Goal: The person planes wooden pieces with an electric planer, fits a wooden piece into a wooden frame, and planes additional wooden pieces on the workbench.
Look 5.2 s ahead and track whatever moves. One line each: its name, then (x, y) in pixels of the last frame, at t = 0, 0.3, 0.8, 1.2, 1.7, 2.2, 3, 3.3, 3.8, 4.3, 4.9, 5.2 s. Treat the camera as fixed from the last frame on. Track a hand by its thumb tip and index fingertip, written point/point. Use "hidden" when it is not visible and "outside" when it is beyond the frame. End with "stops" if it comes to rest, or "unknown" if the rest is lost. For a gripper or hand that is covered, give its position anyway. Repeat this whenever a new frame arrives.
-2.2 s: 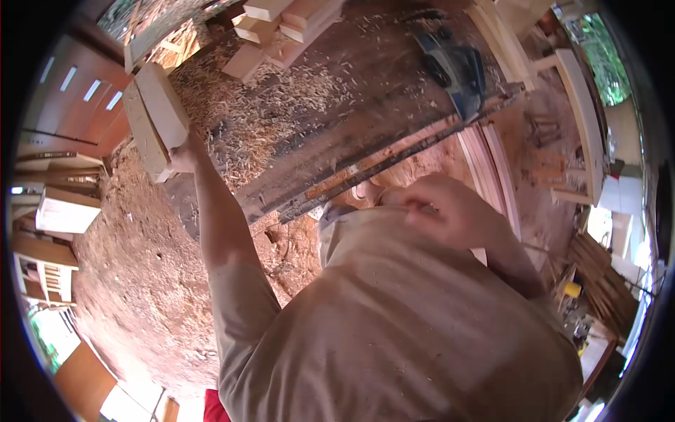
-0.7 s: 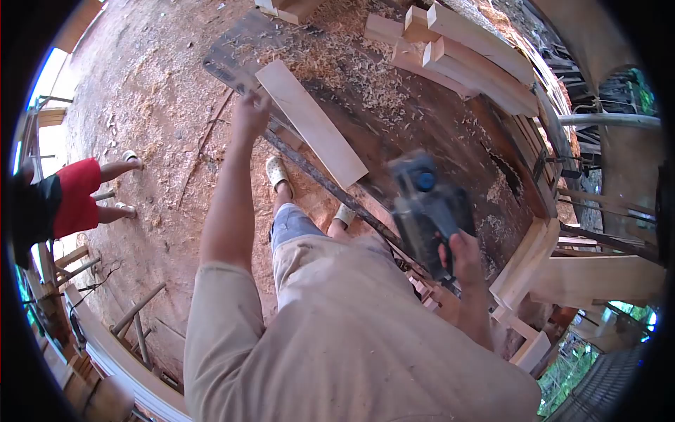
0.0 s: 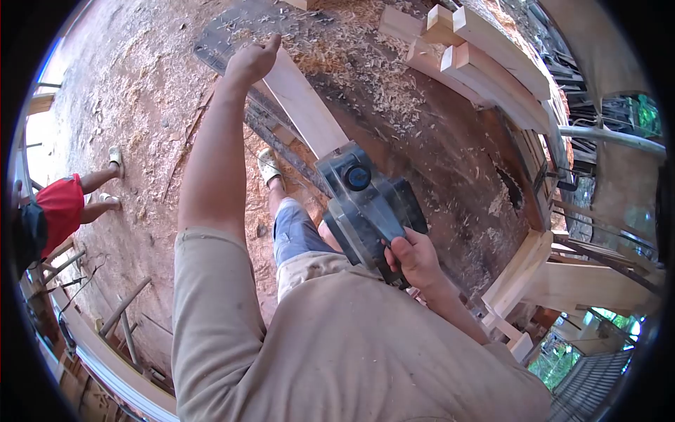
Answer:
blue-gray electric planer: (369, 211) (349, 178) (299, 101) (296, 90) (274, 62) (273, 60) (445, 204) (454, 231) (410, 220) (395, 209) (320, 116) (311, 89)
pale curved wooden piece: (309, 111) (300, 104) (329, 145) (353, 180) (346, 163) (340, 160) (327, 133) (327, 128) (323, 127) (318, 116) (271, 67) (370, 185)
left hand: (279, 35)/(262, 48) (275, 31)/(261, 48) (237, 34)/(249, 47) (382, 214)/(384, 206) (392, 207)/(385, 203) (394, 208)/(392, 201) (327, 137)/(307, 137) (347, 134)/(322, 128) (285, 67)/(264, 59) (269, 46)/(259, 63) (252, 37)/(266, 60) (270, 98)/(266, 96)
right hand: (397, 235)/(390, 250) (368, 188)/(368, 210) (301, 70)/(307, 104) (295, 60)/(294, 89) (269, 30)/(276, 62) (276, 26)/(279, 56) (478, 189)/(456, 199) (486, 226)/(466, 237) (449, 244)/(430, 245) (425, 239)/(415, 244) (325, 90)/(325, 120) (301, 55)/(308, 92)

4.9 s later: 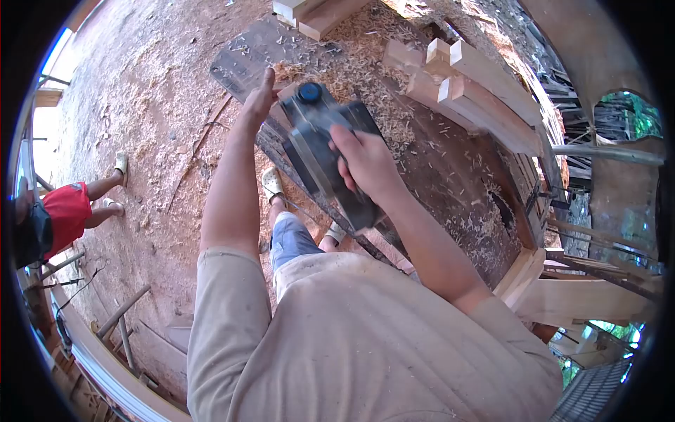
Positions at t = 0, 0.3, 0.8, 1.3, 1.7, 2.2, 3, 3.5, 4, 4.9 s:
blue-gray electric planer: (330, 148) (324, 124) (287, 91) (339, 166) (456, 262) (470, 264) (469, 258) (470, 257) (472, 260) (479, 261)
pale curved wooden piece: (285, 97) (372, 210) (346, 179) (288, 103) (288, 103) (347, 163) (342, 167) (327, 154) (277, 184) (396, 134)
left hand: (268, 66)/(279, 87) (287, 130)/(283, 127) (393, 253)/(386, 230) (240, 204)/(241, 201) (321, 175)/(313, 183) (361, 206)/(332, 204) (339, 212)/(334, 207) (342, 207)/(324, 194) (254, 205)/(295, 190) (370, 213)/(358, 192)
right hand: (337, 128)/(335, 152) (317, 95)/(320, 127) (282, 52)/(289, 84) (355, 148)/(345, 166) (477, 260)/(470, 272) (500, 261)/(483, 260) (500, 260)/(484, 258) (503, 256)/(485, 258) (505, 257)/(488, 259) (502, 262)/(485, 264)

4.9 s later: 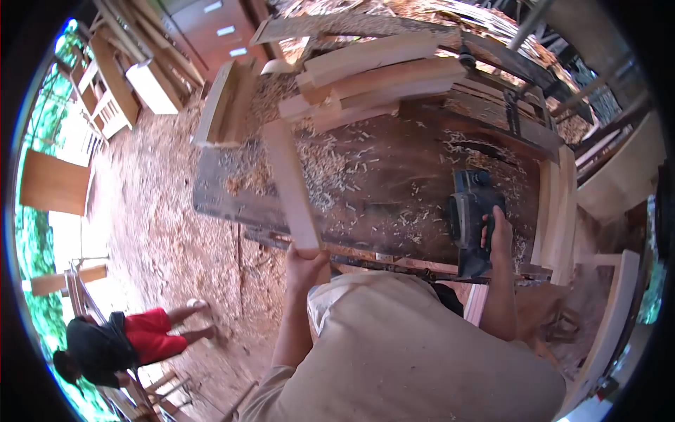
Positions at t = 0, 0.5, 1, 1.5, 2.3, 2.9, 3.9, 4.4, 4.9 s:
blue-gray electric planer: (475, 218) (480, 218) (474, 215) (476, 216) (471, 223) (471, 228) (466, 231) (404, 246) (355, 267)
pale curved wooden piece: (292, 185) (412, 77) (399, 65) (386, 66) stops
yellowish curved wooden piece: (214, 102) (214, 102) (214, 102) (220, 101) (265, 226) (285, 217) (291, 225) (287, 225) (284, 225)
left hand: (323, 248)/(310, 238) (373, 100)/(365, 79) (378, 76)/(362, 74) (223, 122)/(219, 122) (307, 246)/(304, 234) (325, 243)/(324, 246) (328, 250)/(326, 252) (296, 217)/(281, 219) (258, 210)/(240, 217)
right hand: (498, 203)/(485, 217) (498, 206)/(487, 217) (498, 206)/(487, 215) (498, 211)/(497, 221) (498, 203)/(485, 211) (496, 203)/(482, 212) (486, 201)/(477, 219) (426, 235)/(424, 245) (378, 269)/(382, 269)

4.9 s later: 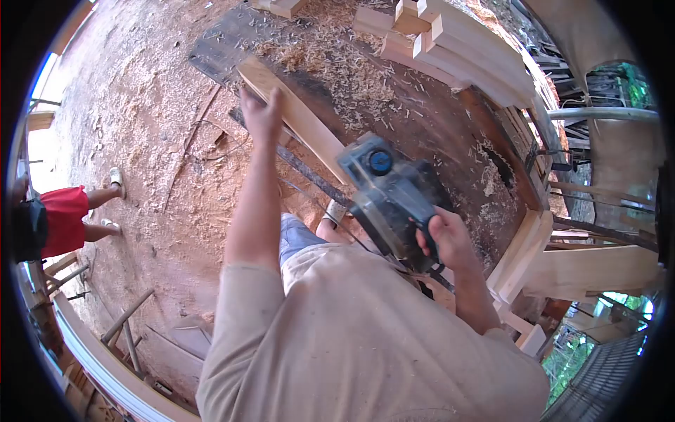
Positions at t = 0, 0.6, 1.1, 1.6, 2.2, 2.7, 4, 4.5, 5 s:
blue-gray electric planer: (394, 203) (368, 187) (309, 131) (279, 86) (250, 67) (237, 53) (372, 194) (346, 173) (289, 102)
yellowish curved wooden piece: (298, 118) (290, 106) (263, 80) (341, 158) (328, 150) (314, 136) (296, 113) (287, 110) (255, 77)
left hand: (279, 87)/(247, 86) (242, 56)/(241, 69) (233, 49)/(238, 68) (236, 86)/(238, 87) (383, 198)/(385, 172) (361, 177)/(359, 164) (269, 71)/(250, 61) (261, 45)/(243, 63) (253, 35)/(241, 56)
right hand: (437, 215)/(415, 219) (400, 204)/(394, 217) (320, 124)/(328, 150) (266, 53)/(278, 87) (241, 27)/(254, 58) (240, 20)/(246, 44) (398, 205)/(396, 221) (368, 194)/(376, 211) (287, 88)/(302, 119)

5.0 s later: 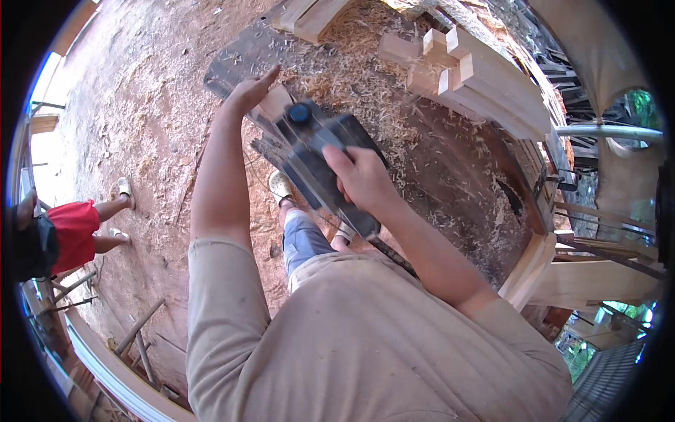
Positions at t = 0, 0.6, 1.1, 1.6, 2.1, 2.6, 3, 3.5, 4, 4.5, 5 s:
blue-gray electric planer: (327, 158) (297, 126) (265, 85) (346, 138) (493, 265) (495, 258) (497, 252) (495, 252) (497, 259) (494, 242) (493, 242)
yellowish curved wooden piece: (276, 105) (359, 201) (341, 177) (308, 146) (308, 146) (313, 149) (312, 169) (303, 173) (305, 187) (296, 187) (318, 204)
left hand: (277, 65)/(262, 83) (392, 228)/(395, 210) (389, 232)/(391, 210) (316, 228)/(311, 231) (301, 173)/(290, 181) (352, 164)/(315, 161) (322, 182)/(325, 177) (328, 190)/(313, 180) (297, 185)/(316, 183) (287, 184)/(298, 182) (301, 199)/(334, 216)
right hand: (327, 147)/(338, 173) (287, 95)/(301, 125) (245, 59)/(265, 85) (364, 128)/(364, 143) (508, 264)/(497, 269) (521, 255)/(508, 256) (522, 250)/(509, 250) (522, 248)/(509, 248) (522, 255)/(507, 256) (522, 240)/(508, 238) (520, 240)/(506, 238)

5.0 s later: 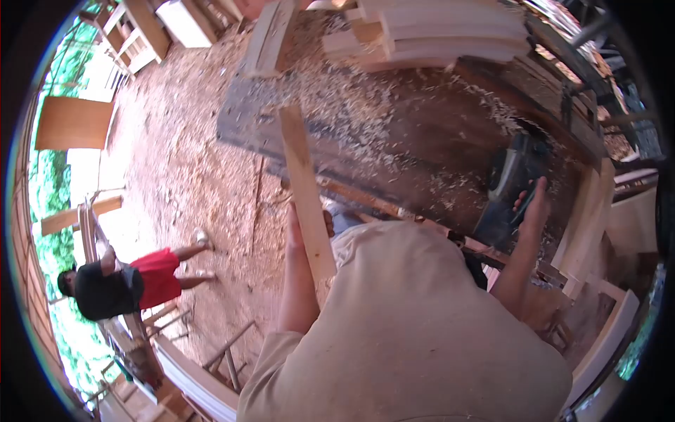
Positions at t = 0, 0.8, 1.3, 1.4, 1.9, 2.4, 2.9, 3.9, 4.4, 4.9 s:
blue-gray electric planer: (514, 188) (531, 188) (532, 184) (529, 182) (516, 178) (514, 180) (514, 179) (513, 183) (509, 191) (508, 191)
yellowish curved wooden piece: (308, 200) outside outside outside outside stops
tan curved wooden piece: (276, 36) (276, 36) (276, 36) (276, 36) (276, 36) (281, 36) (288, 27) (290, 32) (290, 155) (303, 155)
left hand: (287, 200)/(321, 206) (440, 11)/outside outside (435, 1)/outside outside (290, 65)/(272, 72) (298, 53)/(287, 54) (279, 45)/(292, 39) (320, 197)/(320, 185) (340, 185)/(343, 186)

